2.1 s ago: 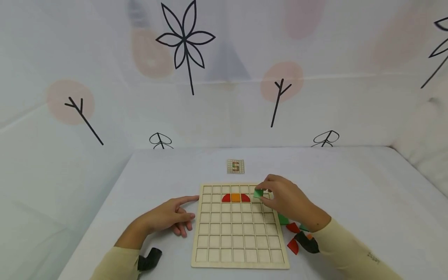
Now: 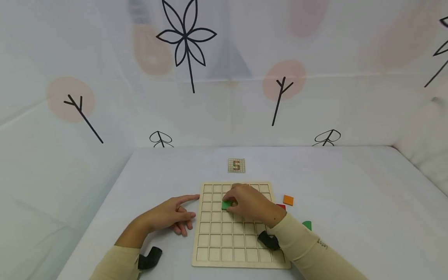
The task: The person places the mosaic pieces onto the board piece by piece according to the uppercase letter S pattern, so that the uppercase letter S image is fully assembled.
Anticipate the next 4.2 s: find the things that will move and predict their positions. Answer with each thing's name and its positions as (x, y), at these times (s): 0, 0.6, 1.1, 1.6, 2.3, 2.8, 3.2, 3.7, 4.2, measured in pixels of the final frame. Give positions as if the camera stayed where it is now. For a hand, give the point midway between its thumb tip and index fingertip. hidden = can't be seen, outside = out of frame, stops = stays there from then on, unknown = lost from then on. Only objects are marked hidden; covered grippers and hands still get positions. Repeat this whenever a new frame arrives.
right hand: (231, 208) (231, 208) (231, 208) (232, 208) (234, 201) (253, 186) (278, 196) (302, 218) (311, 228)

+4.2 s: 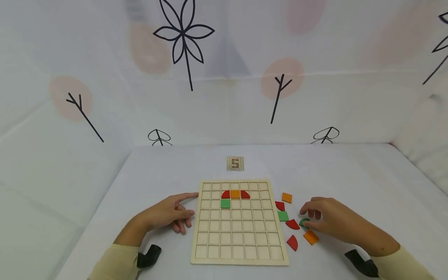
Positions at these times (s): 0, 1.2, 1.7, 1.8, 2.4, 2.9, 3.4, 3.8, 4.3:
green quarter-circle tile: (305, 222) (305, 221) (304, 221) (304, 220) (303, 222) (295, 212) (263, 199) (240, 201) (222, 198)
right hand: (309, 225) (310, 226) (309, 227) (308, 227) (308, 226) (299, 215) (266, 199) (245, 201) (227, 198)

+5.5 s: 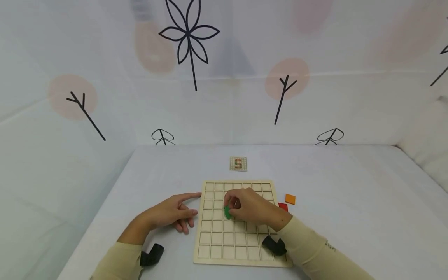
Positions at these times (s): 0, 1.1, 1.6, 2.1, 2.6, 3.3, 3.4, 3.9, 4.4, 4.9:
orange square tile: (290, 199) (290, 199) (290, 199) (290, 199) (290, 199) (289, 198) (289, 198) (289, 198) (288, 196) (268, 196)
right hand: (234, 211) (232, 215) (233, 217) (245, 203) (286, 189) (292, 199) (292, 200) (292, 200) (290, 199) (269, 200)

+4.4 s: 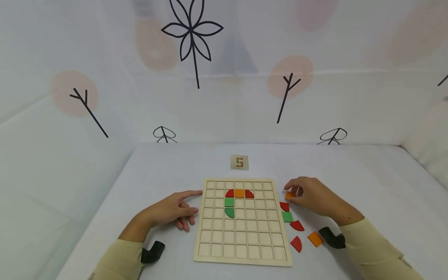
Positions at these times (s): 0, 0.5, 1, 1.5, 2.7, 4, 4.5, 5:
orange square tile: (290, 196) (269, 196) (249, 203) (240, 209) stops
right hand: (292, 198) (271, 199) (250, 206) (241, 212) (241, 215) (284, 210) (296, 217) (292, 210)

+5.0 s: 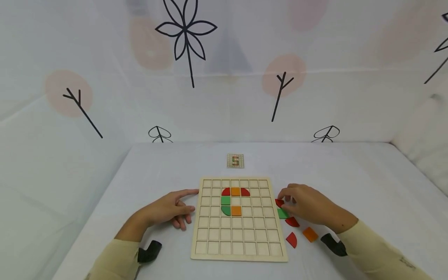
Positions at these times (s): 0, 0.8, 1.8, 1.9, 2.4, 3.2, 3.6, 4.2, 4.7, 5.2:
red quarter-circle tile: (279, 202) (280, 202) (267, 199) (264, 199) (251, 201) (249, 210) stops
right hand: (287, 207) (287, 208) (273, 199) (269, 199) (256, 199) (250, 205) stops

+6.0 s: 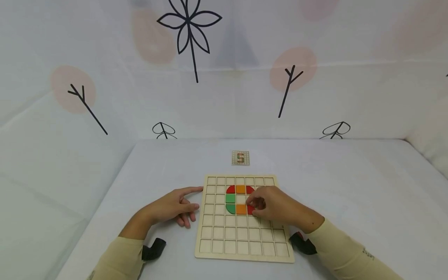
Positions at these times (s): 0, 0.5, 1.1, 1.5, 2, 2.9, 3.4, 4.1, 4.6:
right hand: (255, 211) (256, 210) (290, 201) (295, 208) (294, 215) stops

